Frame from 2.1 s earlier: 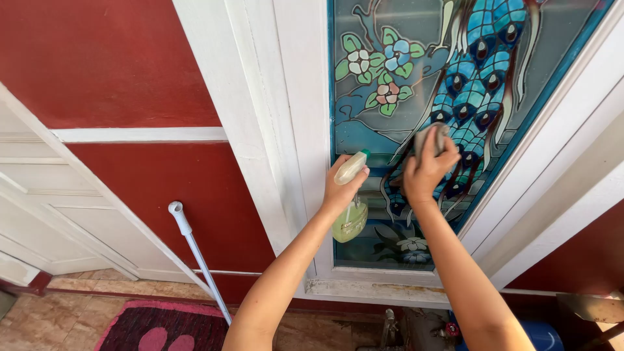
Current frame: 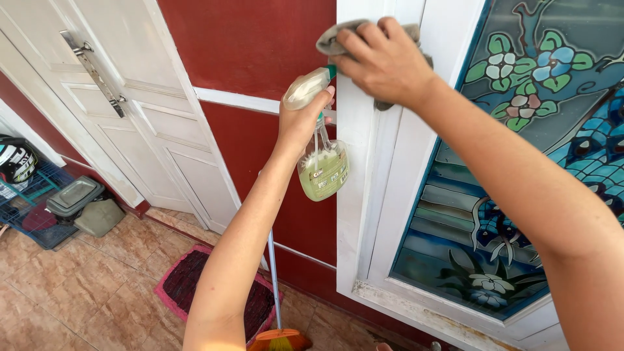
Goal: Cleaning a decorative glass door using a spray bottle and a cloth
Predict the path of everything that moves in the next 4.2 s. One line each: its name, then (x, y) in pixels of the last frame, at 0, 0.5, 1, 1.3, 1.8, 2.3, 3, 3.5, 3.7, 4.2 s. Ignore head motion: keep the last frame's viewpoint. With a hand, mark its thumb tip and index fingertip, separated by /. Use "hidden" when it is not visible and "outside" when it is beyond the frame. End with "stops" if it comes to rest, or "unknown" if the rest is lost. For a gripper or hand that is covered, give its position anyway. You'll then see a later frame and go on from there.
clear spray bottle with green nozzle: (321, 146) (336, 177) (331, 194) (322, 189) (307, 193) (305, 204) (308, 216) (309, 220) (311, 220) (307, 217)
gray cleaning cloth: (371, 51) (377, 71) (383, 78) (372, 75) (363, 131) (358, 177) (358, 186) (358, 206) stops
left hand: (331, 90)/(326, 81) (344, 126)/(335, 115) (338, 147)/(333, 139) (332, 146)/(329, 137) (326, 159)/(322, 155) (328, 176)/(326, 170) (329, 192)/(328, 186) stops
right hand: (345, 53)/(334, 49) (355, 70)/(346, 65) (370, 79)/(351, 76) (362, 84)/(348, 73) (343, 144)/(342, 133) (341, 184)/(340, 180) (344, 190)/(343, 189) (343, 211)/(343, 211) (344, 210)/(344, 210) (346, 207)/(344, 207)

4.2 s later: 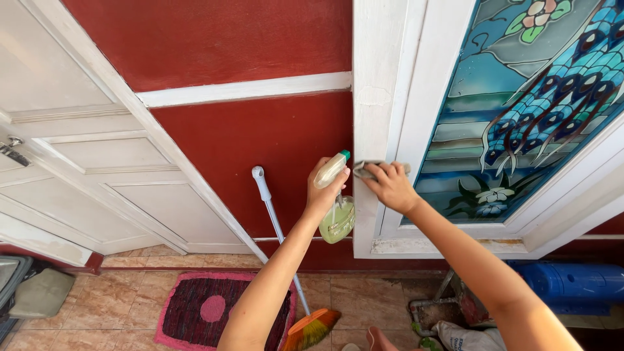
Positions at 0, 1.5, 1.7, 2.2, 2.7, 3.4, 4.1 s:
clear spray bottle with green nozzle: (335, 203) (377, 213) (374, 219) (384, 225) (389, 219) (399, 169) (400, 178)
gray cleaning cloth: (379, 170) (392, 156) (391, 163) (395, 145) (389, 174) (396, 127) (410, 67)
left hand: (349, 170)/(343, 165) (386, 182)/(375, 178) (383, 185)/(372, 181) (389, 192)/(378, 188) (394, 183)/(382, 180) (416, 107)/(392, 110) (409, 120)/(393, 125)
right hand: (368, 177)/(365, 178) (392, 154)/(388, 134) (390, 164)/(386, 142) (396, 146)/(393, 123) (393, 182)/(386, 149) (400, 120)/(394, 78) (408, 90)/(416, 39)

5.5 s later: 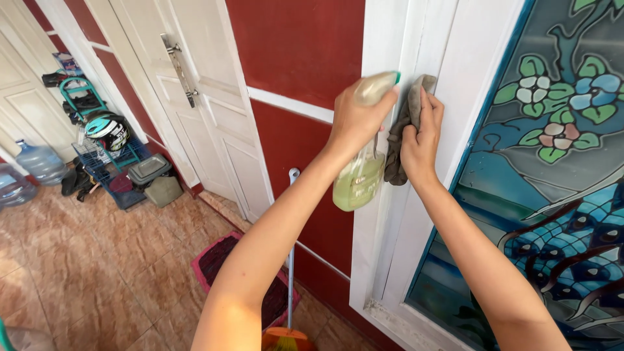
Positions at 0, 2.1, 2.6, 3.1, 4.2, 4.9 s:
clear spray bottle with green nozzle: (360, 156) (363, 36) (388, 82) (391, 149) (381, 218) (370, 246)
gray cleaning cloth: (406, 129) hidden hidden hidden (492, 100) (487, 138)
left hand: (402, 89)/(390, 94) outside outside (425, 83)/(422, 75) (401, 183)/(400, 171) (391, 213)/(387, 208)

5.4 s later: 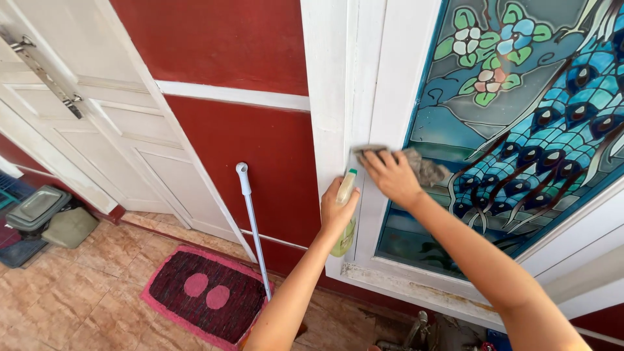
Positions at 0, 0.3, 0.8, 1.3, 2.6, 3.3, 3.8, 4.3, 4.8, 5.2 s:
clear spray bottle with green nozzle: (343, 220) (339, 232) (339, 240) (331, 252) (326, 262) (312, 270) (310, 276) (312, 265) (327, 268) (359, 259)
gray cleaning cloth: (409, 166) (402, 173) (390, 189) (379, 201) (377, 244) (344, 215) (348, 230) (352, 242) (374, 263) (411, 220)
left hand: (356, 188)/(350, 186) (354, 204)/(347, 200) (356, 217)/(348, 214) (348, 231)/(342, 227) (342, 250)/(338, 244) (325, 255)/(320, 247) (323, 262)/(317, 255) (325, 258)/(321, 250) (338, 267)/(335, 256) (377, 249)/(375, 239)
right hand: (371, 163)/(363, 157) (368, 175)/(362, 169) (361, 189)/(355, 183) (357, 207)/(354, 201) (354, 247)/(353, 247) (329, 222)/(325, 220) (332, 236)/(328, 232) (335, 247)/(330, 244) (357, 272)/(354, 269) (406, 227)/(395, 218)

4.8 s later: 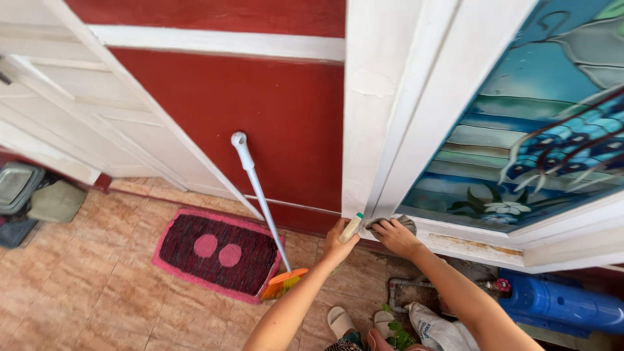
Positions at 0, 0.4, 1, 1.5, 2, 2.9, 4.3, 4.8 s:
clear spray bottle with green nozzle: (346, 237) (385, 228) (413, 181) (405, 183) (461, 180) outside outside outside
gray cleaning cloth: (396, 224) (447, 182) (508, 94) (566, 14) outside outside hidden hidden
left hand: (359, 234)/(354, 223) (405, 216)/(401, 204) (448, 153)/(440, 143) (440, 151)/(435, 142) (507, 147)/(500, 135) outside unknown
right hand: (377, 234)/(374, 232) (439, 190)/(427, 180) (493, 97)/(483, 70) (542, 51)/outside outside outside unknown

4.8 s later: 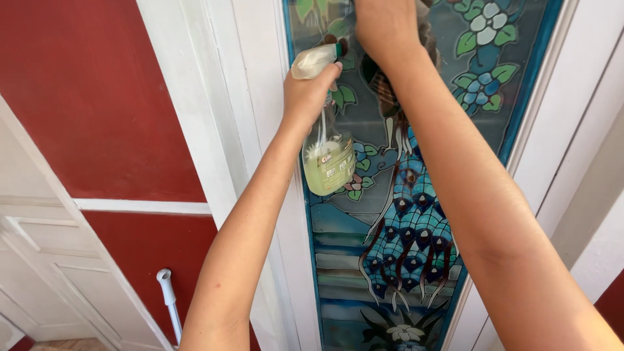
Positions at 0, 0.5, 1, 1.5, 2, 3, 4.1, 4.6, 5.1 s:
clear spray bottle with green nozzle: (327, 137) (308, 182) (309, 229) (309, 254) (312, 276) (293, 273) (285, 268) stops
gray cleaning cloth: (423, 23) (386, 80) (354, 129) (352, 168) (352, 204) (349, 239) (346, 266) (344, 194) (332, 234)
left hand: (337, 67)/(332, 61) (314, 123)/(309, 123) (319, 179)/(314, 178) (322, 212)/(318, 212) (326, 235)/(318, 228) (302, 239)/(298, 236) (295, 237)/(292, 235) stops

